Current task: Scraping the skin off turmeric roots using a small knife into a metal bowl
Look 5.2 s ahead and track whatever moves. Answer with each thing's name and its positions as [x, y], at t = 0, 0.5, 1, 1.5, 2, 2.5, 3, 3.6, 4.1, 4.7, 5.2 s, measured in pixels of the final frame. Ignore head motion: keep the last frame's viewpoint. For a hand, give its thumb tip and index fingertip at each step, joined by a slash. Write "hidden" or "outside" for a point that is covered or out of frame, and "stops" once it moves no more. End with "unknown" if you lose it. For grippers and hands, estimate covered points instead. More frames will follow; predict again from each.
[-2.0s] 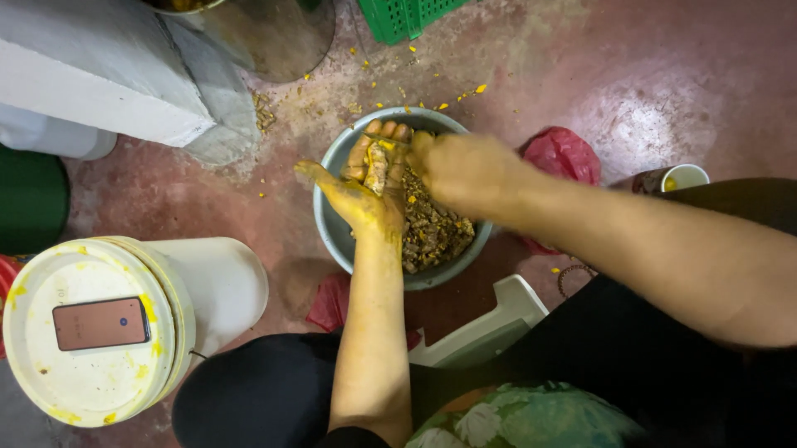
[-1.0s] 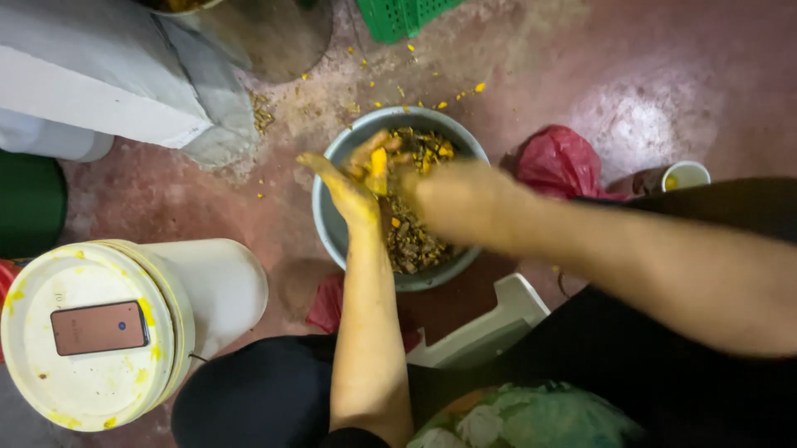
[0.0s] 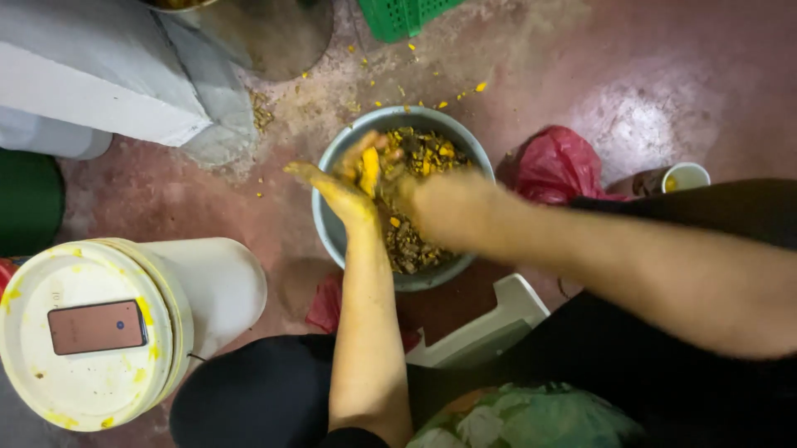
small knife: [398, 203] [397, 207] [393, 139] [403, 137] [389, 194] [385, 199] [400, 151] [394, 136] [397, 141] [398, 165] [384, 189]
turmeric root: [370, 172] [368, 173] [372, 156] [382, 162] [376, 172] [373, 168] [382, 174] [385, 165] [379, 164] [371, 162] [368, 159]
left hand: [292, 167]/[375, 130] [288, 169]/[370, 135] [304, 152]/[371, 123] [326, 160]/[386, 127] [319, 170]/[377, 135] [321, 172]/[377, 134] [326, 162]/[387, 136] [321, 141]/[388, 118] [322, 157]/[383, 133] [304, 170]/[374, 128] [300, 168]/[374, 124]
right hand: [415, 208]/[430, 208] [408, 212]/[430, 217] [411, 159]/[422, 153] [421, 180]/[420, 170] [401, 204]/[416, 190] [407, 221]/[426, 215] [400, 175]/[412, 147] [407, 157]/[412, 128] [408, 197]/[419, 178] [413, 207]/[426, 203] [391, 216]/[405, 194]

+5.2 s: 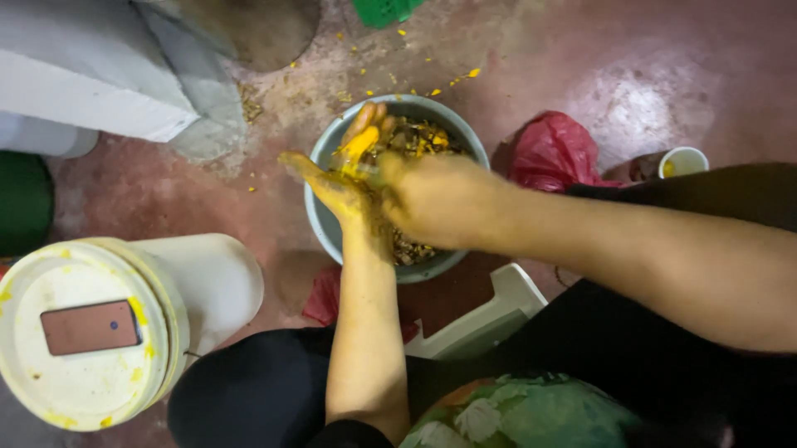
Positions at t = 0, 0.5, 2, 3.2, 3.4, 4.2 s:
small knife: [376, 178] [370, 168] [403, 82] [370, 129] [363, 106] [415, 119]
turmeric root: [360, 147] [366, 145] [369, 127] [356, 168] [362, 151] [357, 168]
left hand: [289, 157]/[364, 110] [298, 146]/[372, 113] [386, 138]/[376, 109] [383, 156]/[360, 156] [386, 146]/[371, 135] [368, 163]/[352, 141]
right hand: [384, 205]/[398, 182] [387, 202]/[404, 184] [405, 104]/[400, 93] [400, 154]/[367, 117] [397, 135]/[367, 104] [387, 170]/[392, 152]

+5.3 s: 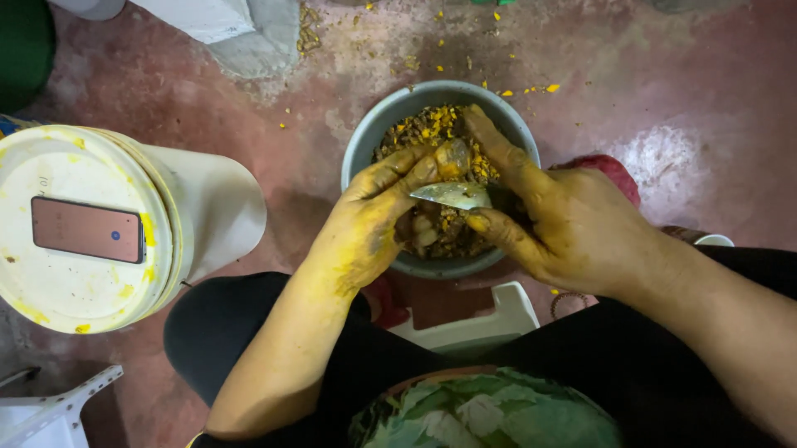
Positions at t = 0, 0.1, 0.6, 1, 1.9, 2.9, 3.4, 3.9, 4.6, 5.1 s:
small knife: [468, 195] [468, 200] [465, 209] [468, 207] [477, 195] [470, 221] [464, 199] [470, 188] [469, 215] [472, 187]
turmeric root: [446, 169] [453, 175] [451, 185] [451, 184] [430, 205] [442, 193] [437, 215] [449, 216] [458, 201] [459, 225]
left hand: [430, 173]/[446, 149] [431, 188]/[443, 158] [430, 202]/[453, 175] [431, 202]/[446, 168] [444, 215]/[460, 190] [434, 222]/[447, 179] [453, 221]/[463, 197] [457, 228]/[464, 201] [446, 229]/[453, 190] [455, 232]/[447, 210]
right hand: [477, 221]/[478, 116] [477, 223]/[476, 118] [475, 233]/[464, 134] [480, 231]/[459, 141] [498, 220]/[454, 153] [495, 242]/[475, 140] [488, 225]/[459, 164] [494, 221]/[463, 154] [491, 239]/[470, 140] [493, 222]/[463, 156]

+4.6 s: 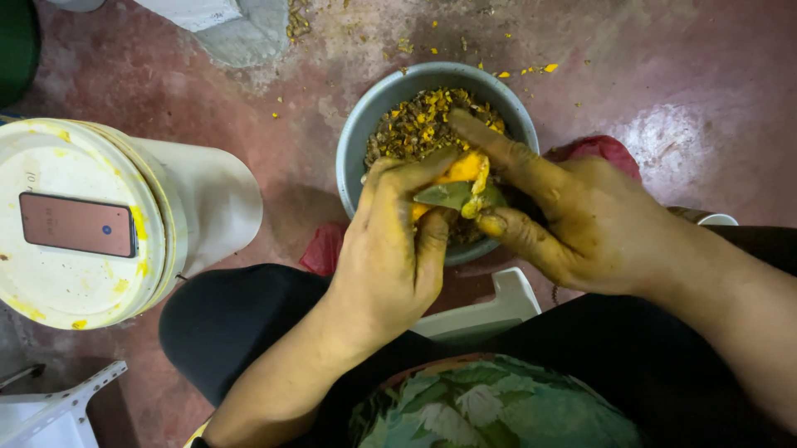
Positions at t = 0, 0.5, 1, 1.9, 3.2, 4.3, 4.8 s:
small knife: [463, 195] [465, 166] [472, 149] [463, 190] [455, 194] [460, 197] [468, 212]
turmeric root: [451, 180] [453, 206] [465, 204] [422, 166] [449, 199] [458, 184] [451, 190]
left hand: [440, 210]/[445, 169] [450, 214]/[441, 191] [460, 212]/[451, 187] [409, 156]/[439, 137] [434, 193]/[450, 208] [446, 204]/[463, 193] [447, 209]/[467, 186]
right hand: [486, 219]/[463, 117] [488, 202]/[455, 134] [497, 182]/[456, 157] [479, 212]/[480, 121] [479, 220]/[455, 124] [485, 222]/[452, 129] [500, 237]/[450, 146]

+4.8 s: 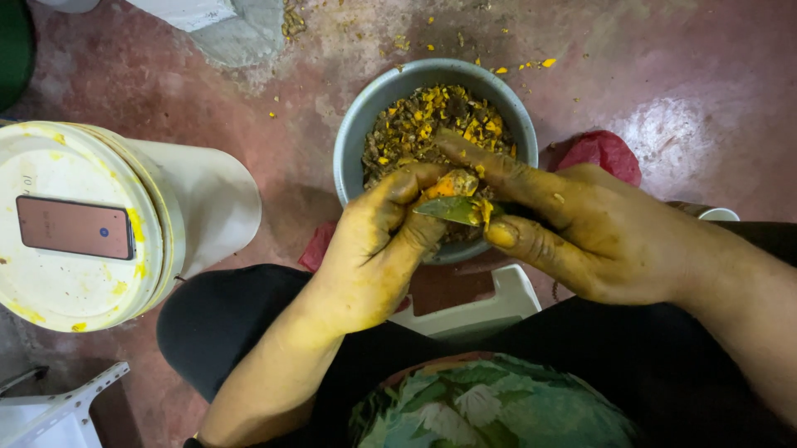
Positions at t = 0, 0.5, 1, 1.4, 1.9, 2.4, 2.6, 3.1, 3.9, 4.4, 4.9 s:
small knife: [463, 212] [455, 214] [452, 208] [456, 149] [460, 214] [445, 203] [446, 175] [448, 166] [440, 174] [437, 175] [486, 137]
turmeric root: [446, 189] [444, 188] [445, 186] [458, 194] [428, 187] [432, 186] [434, 200] [416, 193] [403, 204] [419, 200] [422, 194]
left hand: [442, 209]/[463, 185] [444, 212]/[453, 176] [440, 209]/[444, 174] [457, 212]/[450, 182] [415, 220]/[426, 179] [423, 209]/[432, 186] [437, 203]/[444, 195] [442, 200]/[426, 167] [424, 204]/[403, 201] [432, 207]/[422, 224] [454, 205]/[416, 181]
right hand: [495, 237]/[445, 145] [484, 236]/[453, 132] [478, 235]/[448, 139] [480, 183]/[437, 152] [480, 238]/[452, 133] [473, 223]/[443, 148] [472, 208]/[445, 141] [477, 202]/[451, 140] [467, 210]/[439, 139] [467, 211]/[437, 152] [513, 157]/[469, 150]

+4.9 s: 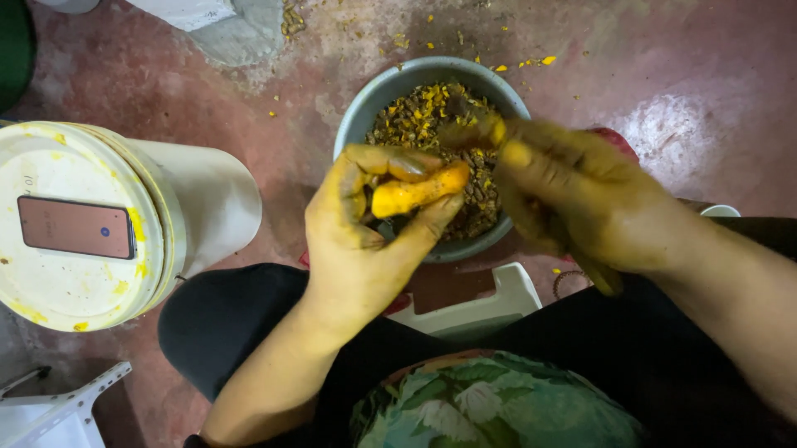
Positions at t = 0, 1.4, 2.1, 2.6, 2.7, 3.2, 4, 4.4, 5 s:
small knife: [483, 133] [484, 113] [516, 193] [524, 170] [524, 166] [509, 177] [536, 135] [523, 143] [504, 111]
turmeric root: [420, 190] [432, 206] [291, 210] hidden hidden hidden hidden hidden hidden
left hand: [451, 201]/[413, 178] [413, 171]/[439, 148] [333, 246]/[308, 174] outside outside [510, 153]/[493, 129] [438, 155]/[428, 121] [401, 162]/[425, 88] [399, 194]/[416, 175]
right hand: [510, 153]/[467, 147] [493, 157]/[498, 47] [521, 207]/[518, 182] [530, 198]/[532, 185] [523, 189]/[533, 178] [498, 195]/[497, 86] [532, 162]/[527, 74] [531, 170]/[510, 112] [567, 157]/[513, 78]

